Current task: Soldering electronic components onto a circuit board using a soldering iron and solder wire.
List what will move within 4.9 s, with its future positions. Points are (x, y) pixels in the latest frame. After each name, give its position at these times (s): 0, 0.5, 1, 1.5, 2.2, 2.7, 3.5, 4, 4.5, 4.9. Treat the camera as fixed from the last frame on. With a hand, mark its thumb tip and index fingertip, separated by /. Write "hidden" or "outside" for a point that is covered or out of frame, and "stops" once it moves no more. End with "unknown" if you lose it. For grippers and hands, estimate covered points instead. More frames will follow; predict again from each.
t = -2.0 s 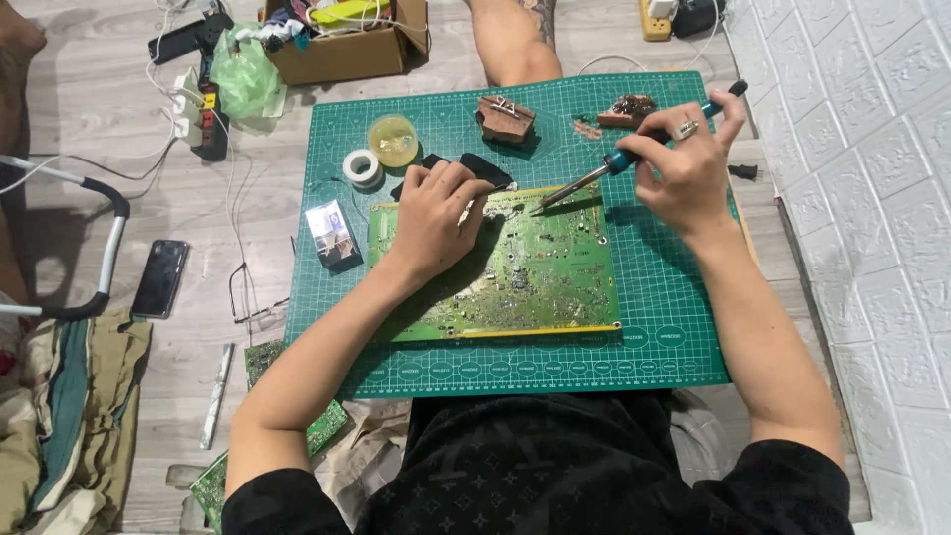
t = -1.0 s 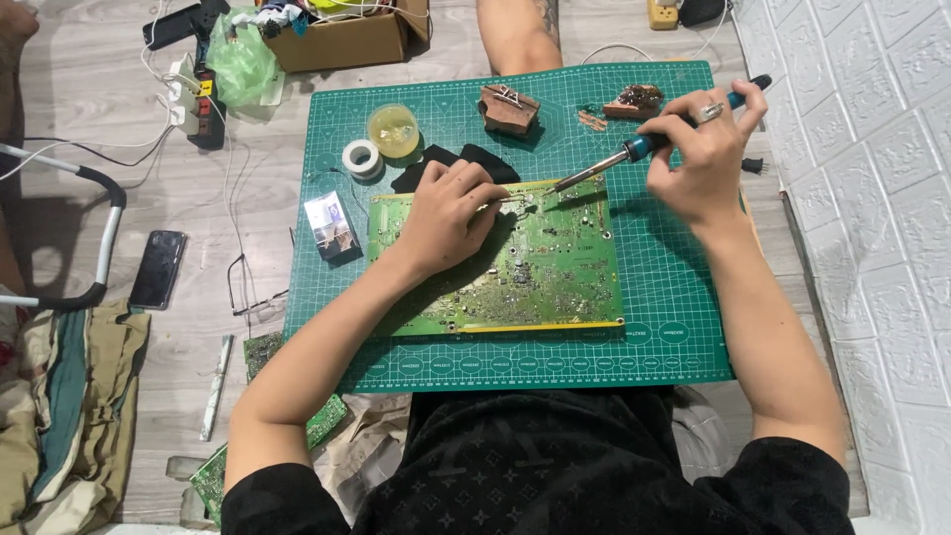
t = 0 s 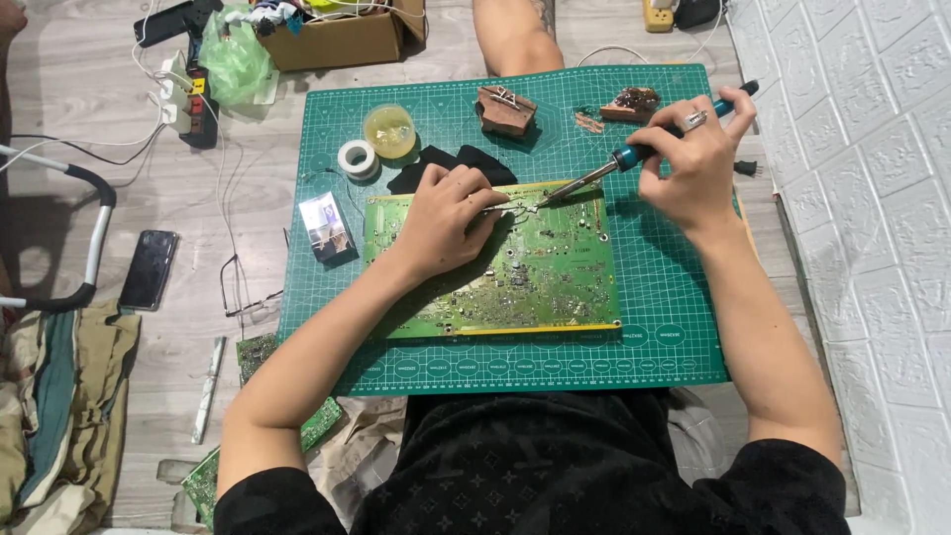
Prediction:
teal soldering iron: (639, 152) (642, 146) (640, 128) (635, 139) (640, 136) (643, 145) (658, 160) (651, 158) (642, 164) (655, 159)
metal tweezers: (496, 207) (471, 182) (432, 180) (427, 189) (436, 175) (451, 179) (434, 174) (449, 185) stops
large green circuit board with yellow edges: (492, 262) (492, 262) (492, 262) (487, 266) (495, 264) (521, 254) (508, 250) stops
left hand: (494, 210)/(503, 199) (468, 189)/(469, 175) (438, 192)/(428, 184) (437, 195)/(429, 191) (451, 196)/(446, 196) (467, 186)/(464, 180) (448, 179)/(438, 191) (455, 197)/(463, 190) (458, 200)/(470, 190) (457, 197)/(471, 188)
right hand: (657, 147)/(631, 144) (657, 143)/(647, 136) (663, 122)/(655, 111) (647, 141)/(646, 108) (655, 123)/(666, 117) (662, 117)/(670, 122) (678, 116)/(685, 143) (672, 126)/(672, 152) (657, 123)/(656, 147) (675, 113)/(673, 142)

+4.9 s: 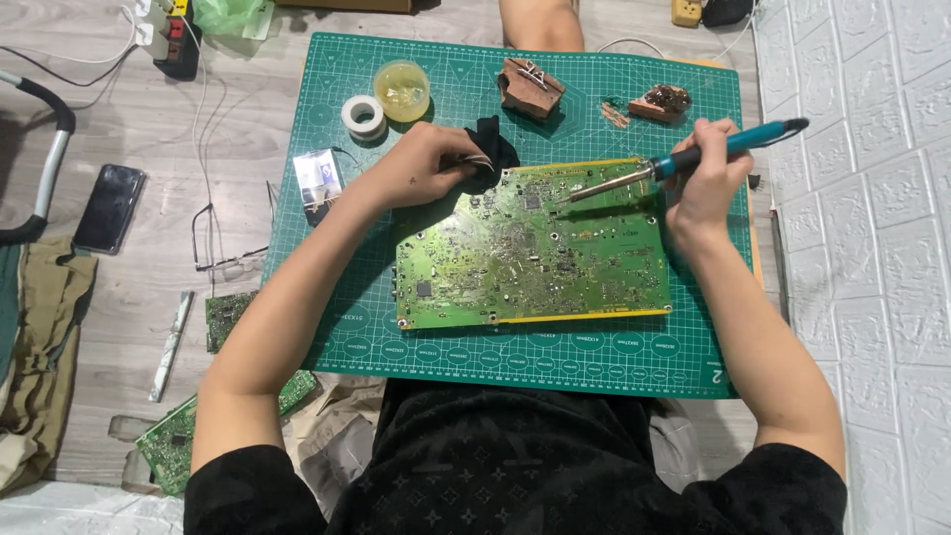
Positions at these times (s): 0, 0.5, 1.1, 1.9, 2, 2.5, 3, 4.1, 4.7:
teal soldering iron: (678, 162) (675, 137) (681, 136) (668, 152) (659, 157) (664, 157) (668, 157) (675, 153) (680, 150)
metal tweezers: (467, 159) (459, 157) (480, 151) (466, 123) (467, 128) (493, 150) (484, 153) (473, 174) (481, 177)
left hand: (472, 172)/(488, 165) (466, 168)/(478, 156) (482, 162)/(497, 154) (476, 126)/(482, 113) (479, 131)/(486, 105) (470, 146)/(491, 135) (467, 140)/(491, 134) (488, 168)/(487, 144) (478, 161)/(509, 128)
right hand: (707, 117)/(699, 147) (701, 86)/(698, 113) (695, 100)/(692, 127) (696, 114)/(682, 139) (682, 124)/(684, 141) (690, 115)/(682, 142) (690, 114)/(683, 140) (701, 112)/(693, 136) (706, 116)/(700, 132)

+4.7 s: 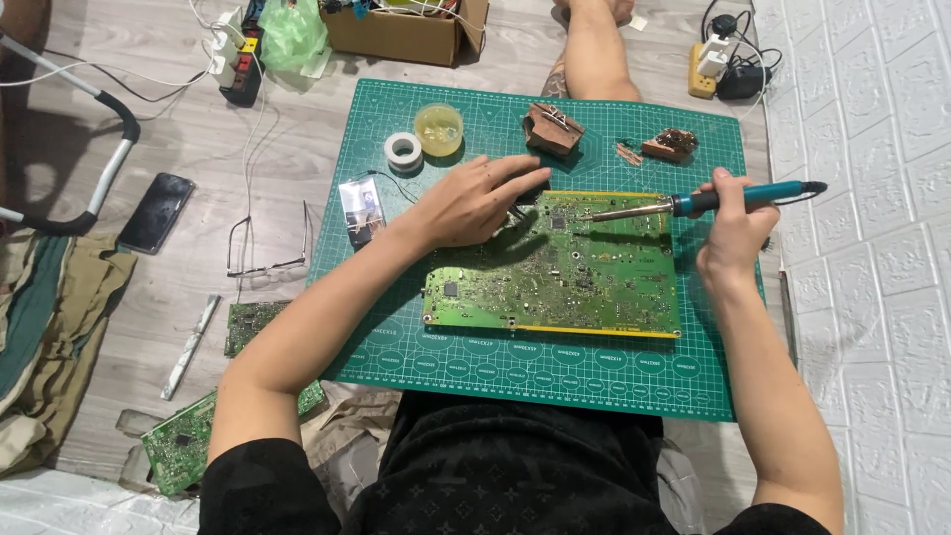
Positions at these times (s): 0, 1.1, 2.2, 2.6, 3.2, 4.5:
metal tweezers: (514, 210) (517, 203) (532, 201) stops
left hand: (512, 196)/(544, 168) (503, 204)/(516, 191) (509, 187)/(550, 176) (512, 188)/(551, 178) (510, 185)/(547, 178) (508, 192)/(539, 188)
right hand: (724, 174)/(718, 188) (722, 178)/(717, 189) (705, 173)/(701, 195) (708, 174)/(702, 195) (704, 175)/(699, 198) (711, 173)/(707, 194)

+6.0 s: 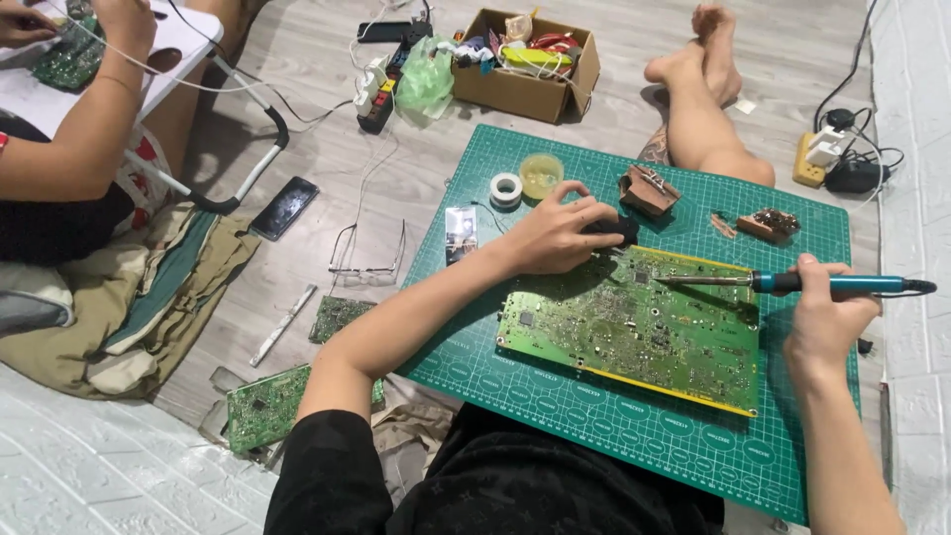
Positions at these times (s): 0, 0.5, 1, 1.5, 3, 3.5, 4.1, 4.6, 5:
left hand: (592, 239)/(620, 236) (600, 248)/(619, 240) (603, 251)/(610, 241) (605, 253)/(616, 240) stops
right hand: (809, 259)/(807, 273) (808, 260)/(808, 270) (809, 260)/(807, 271) (808, 256)/(809, 268) (789, 254)/(779, 275) (794, 256)/(783, 278) (799, 261)/(792, 279) (788, 257)/(780, 278) (789, 255)/(780, 277)

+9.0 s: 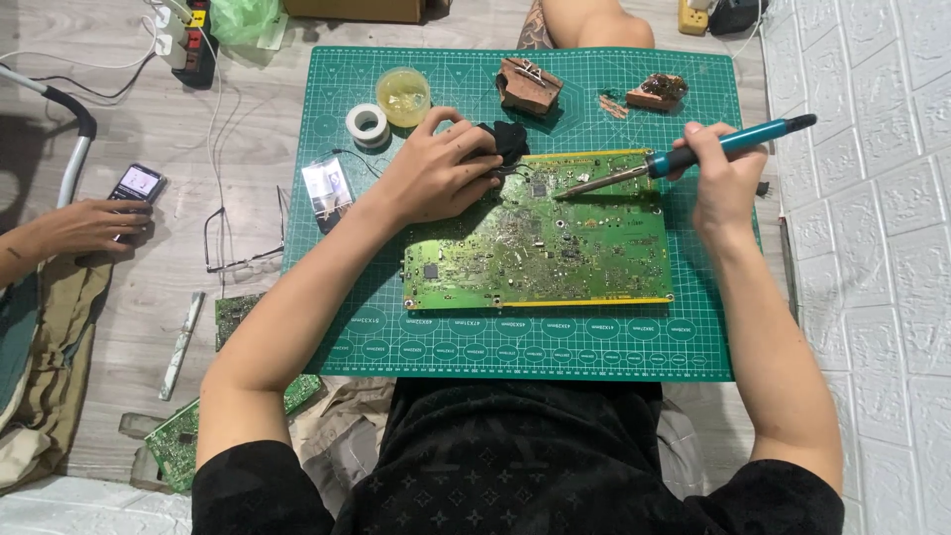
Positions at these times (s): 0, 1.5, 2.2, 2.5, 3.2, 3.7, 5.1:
teal soldering iron: (678, 158) (682, 156) (655, 159) (670, 155) stops
right hand: (693, 122)/(686, 148) (694, 120)/(688, 144) (667, 134)/(660, 144) (683, 128)/(679, 144) (683, 128)/(678, 147) (685, 126)/(680, 143) (676, 125)/(674, 146)

